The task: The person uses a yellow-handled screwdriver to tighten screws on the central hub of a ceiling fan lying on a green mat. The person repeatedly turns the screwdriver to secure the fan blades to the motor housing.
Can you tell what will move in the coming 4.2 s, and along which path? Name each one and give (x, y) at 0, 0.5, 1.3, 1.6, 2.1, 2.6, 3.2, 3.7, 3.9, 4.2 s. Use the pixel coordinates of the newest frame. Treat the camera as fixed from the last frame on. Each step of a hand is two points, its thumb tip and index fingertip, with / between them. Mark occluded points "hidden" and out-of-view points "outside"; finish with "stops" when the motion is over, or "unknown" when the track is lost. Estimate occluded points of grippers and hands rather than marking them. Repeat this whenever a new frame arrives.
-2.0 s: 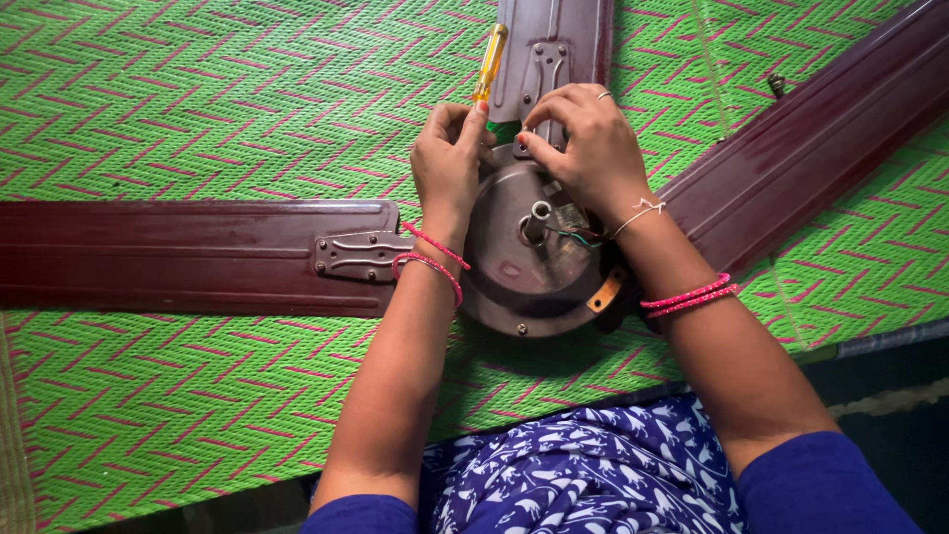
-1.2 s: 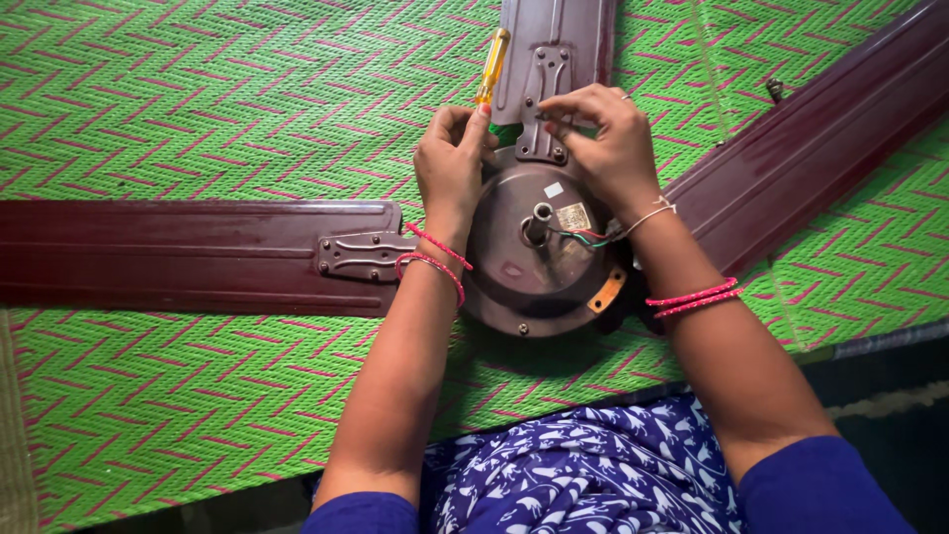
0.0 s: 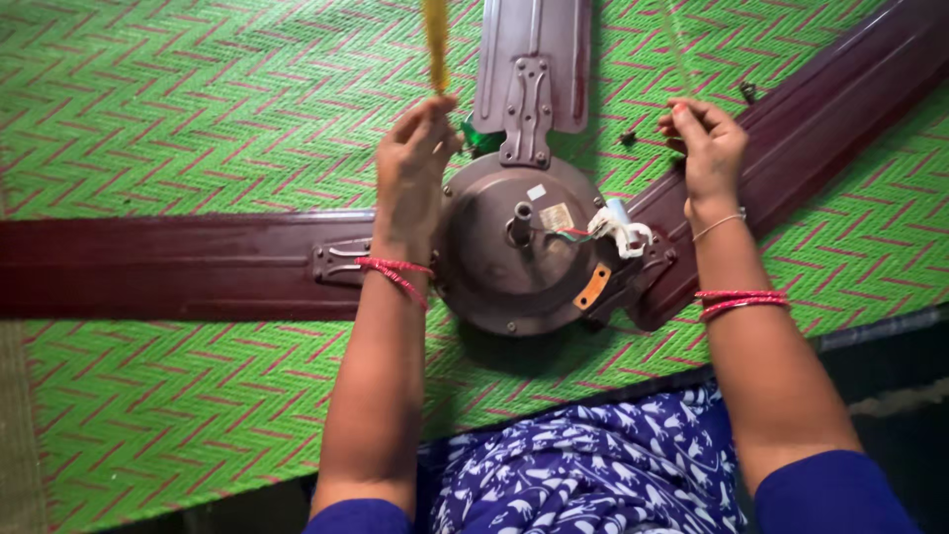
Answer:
yellow-handled screwdriver: (437, 62) (515, 94) (523, 102) (522, 104) (521, 103) (522, 103) (548, 122) (558, 122) (554, 120) (560, 129)
left hand: (430, 108)/(446, 103) (528, 138)/(530, 129) (533, 142)/(528, 127) (538, 144)/(527, 137) (532, 148)/(530, 139) (538, 143)/(525, 131) (545, 153)/(539, 143) (542, 159)/(551, 144) (545, 151)/(549, 144) (551, 153)/(549, 149)
right hand: (681, 105)/(671, 102) (553, 91)/(544, 66) (508, 100)/(512, 66) (499, 105)/(514, 70) (493, 102)/(518, 76) (504, 107)/(493, 72) (535, 45)/(571, 116) (557, 21)/(584, 97) (555, 23)/(558, 81) (567, 46)/(568, 102)

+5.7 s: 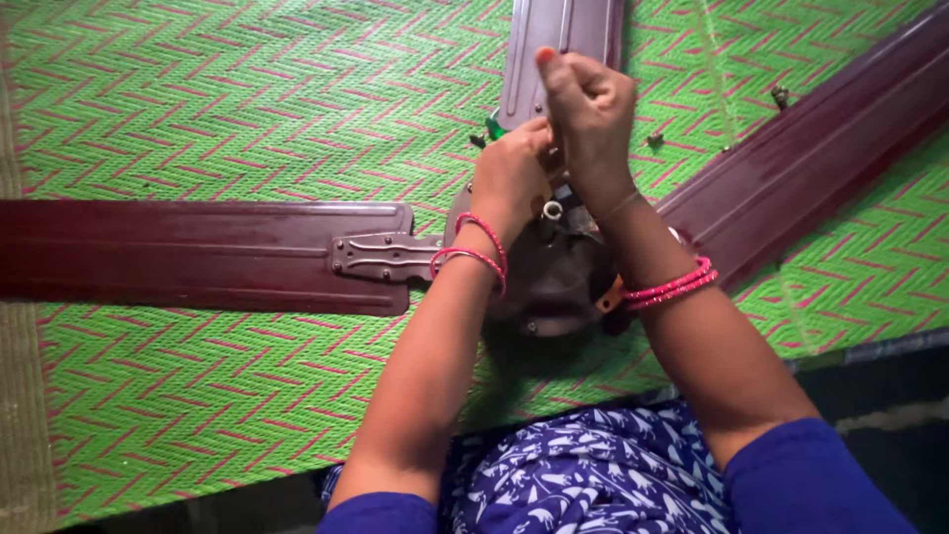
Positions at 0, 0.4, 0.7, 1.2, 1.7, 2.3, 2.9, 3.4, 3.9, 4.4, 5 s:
yellow-handled screwdriver: (560, 131) (586, 123) (587, 119) (586, 112) (592, 133) (596, 118) (602, 125) (582, 126) (590, 133) (602, 125) (605, 122)
left hand: (558, 163)/(570, 142) (583, 140)/(578, 135) (581, 137)/(575, 135) (594, 136)/(577, 131) (586, 150)/(579, 143) (583, 142)/(580, 131) (587, 149)/(579, 140) (577, 143)/(575, 133) (586, 146)/(569, 140) stops
right hand: (549, 48)/(564, 105) (595, 16)/(619, 94) (586, 21)/(621, 89) (590, 19)/(574, 71) (619, 16)/(623, 105) outside/(620, 73) outside/(650, 99) (557, 23)/(588, 93) (618, 16)/(610, 102) outside/(648, 88) (643, 46)/(614, 85)

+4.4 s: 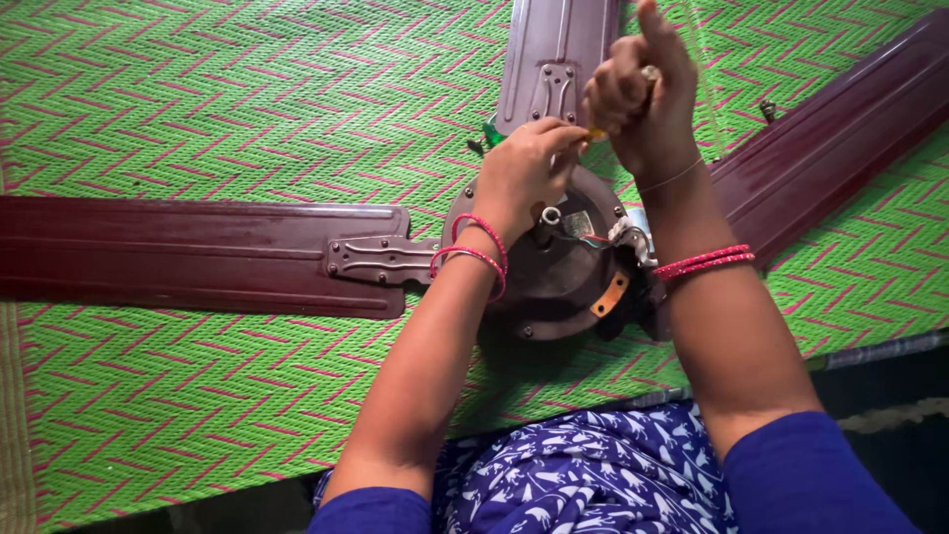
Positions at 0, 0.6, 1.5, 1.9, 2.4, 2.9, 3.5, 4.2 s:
yellow-handled screwdriver: (602, 129) (605, 127) (587, 118) (589, 111) (577, 120) (584, 108) (583, 115) (582, 119)
left hand: (582, 148)/(584, 135) (585, 151)/(579, 142) (574, 146)/(573, 137) (576, 144)/(569, 136) (583, 144)/(557, 145) (570, 140)/(569, 132) (582, 141)/(563, 139) (586, 150)/(571, 142)
right hand: (667, 5)/(648, 95) (646, 53)/(616, 91) (586, 32)/(591, 106) (601, 41)/(600, 61) (583, 81)/(568, 68) (620, 55)/(584, 66) (581, 78)/(593, 54) (609, 87)/(588, 77)

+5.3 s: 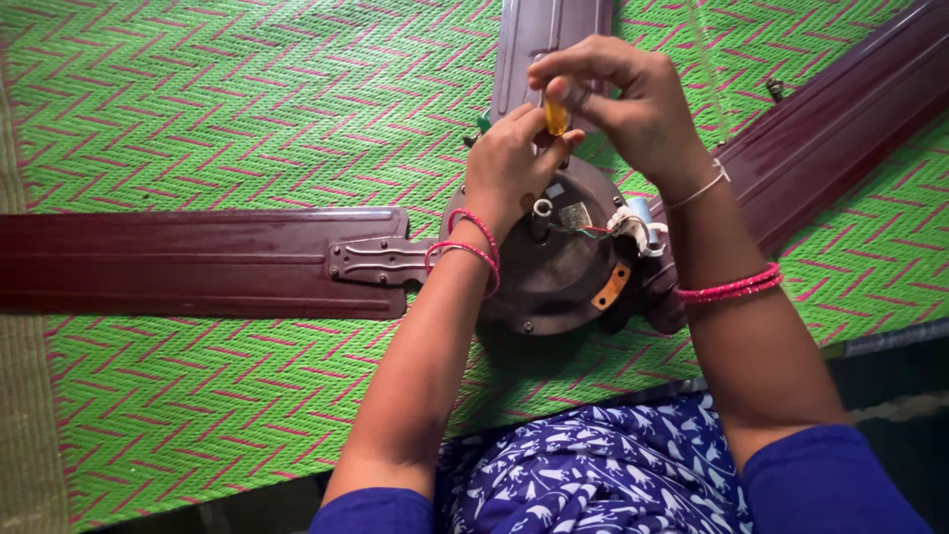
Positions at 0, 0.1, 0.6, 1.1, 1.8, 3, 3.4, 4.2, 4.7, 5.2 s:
yellow-handled screwdriver: (556, 117) (561, 111) (571, 109) (575, 109) (574, 109) (570, 105) (571, 108) (573, 110) (574, 109) (565, 104)
right hand: (549, 88)/(539, 73) (567, 76)/(552, 68) (591, 72)/(574, 60) (597, 69)/(578, 61) (569, 72)/(575, 47) (592, 59)/(565, 55) (565, 84)/(570, 53) (567, 82)/(572, 54) (565, 75)/(574, 55) (560, 74)/(553, 36)

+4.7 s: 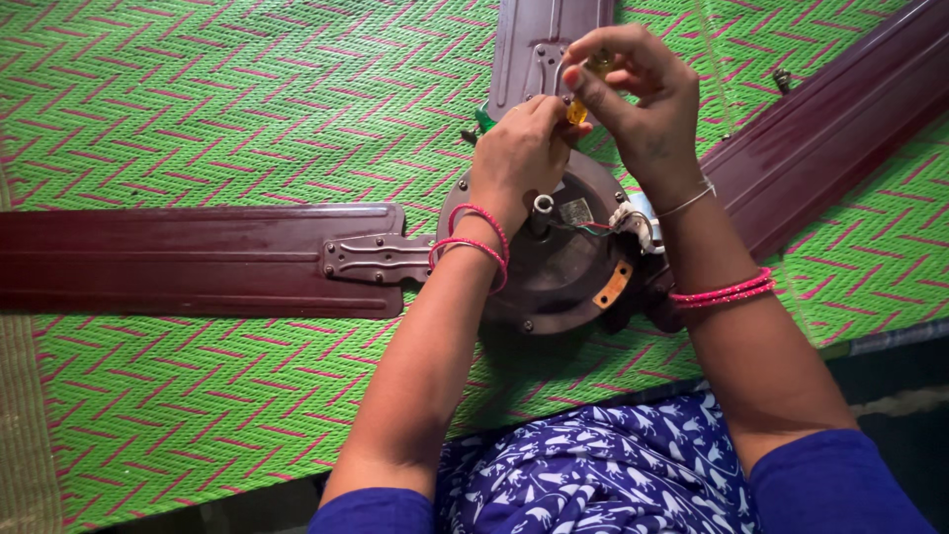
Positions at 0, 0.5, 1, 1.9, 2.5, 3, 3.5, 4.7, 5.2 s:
yellow-handled screwdriver: (578, 107) (569, 102) (571, 101) (727, 119) (669, 167) (664, 169) stops
left hand: (579, 126)/(561, 121) (583, 128)/(551, 127) (579, 130)/(561, 121) (563, 146)/(570, 122) (555, 151)/(562, 147) (555, 148)/(558, 148) (565, 153)/(558, 142) (552, 156)/(562, 140) (555, 157)/(561, 139)
right hand: (570, 73)/(579, 52) (565, 72)/(557, 33) (579, 73)/(568, 46) (810, 67)/(778, 61) (698, 111)/(690, 113) (688, 112)/(680, 114) (685, 113)/(677, 114) stops

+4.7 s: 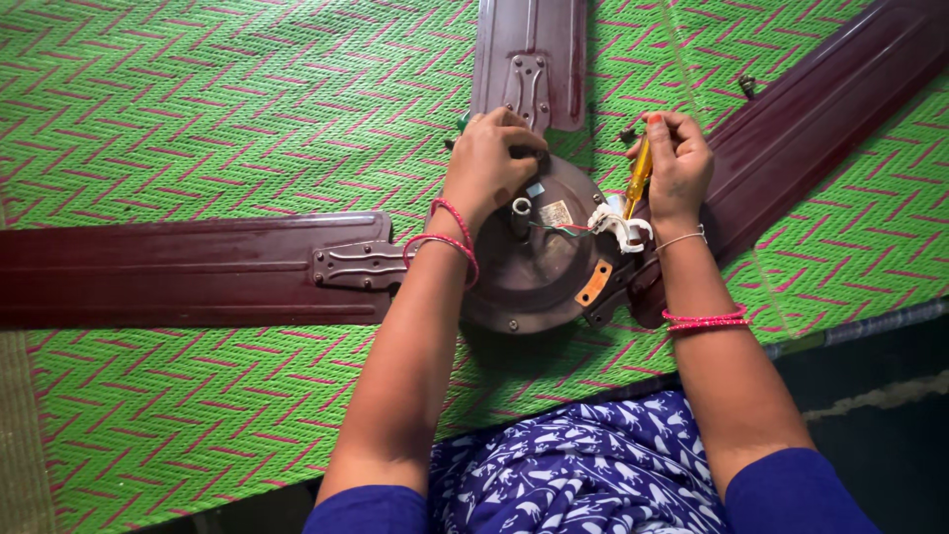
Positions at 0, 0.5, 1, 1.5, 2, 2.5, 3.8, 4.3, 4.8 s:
left hand: (532, 161)/(541, 146) (535, 162)/(541, 145) (541, 157)/(536, 157) (544, 159)/(537, 144) (552, 157)/(532, 152) (544, 162)/(535, 150) stops

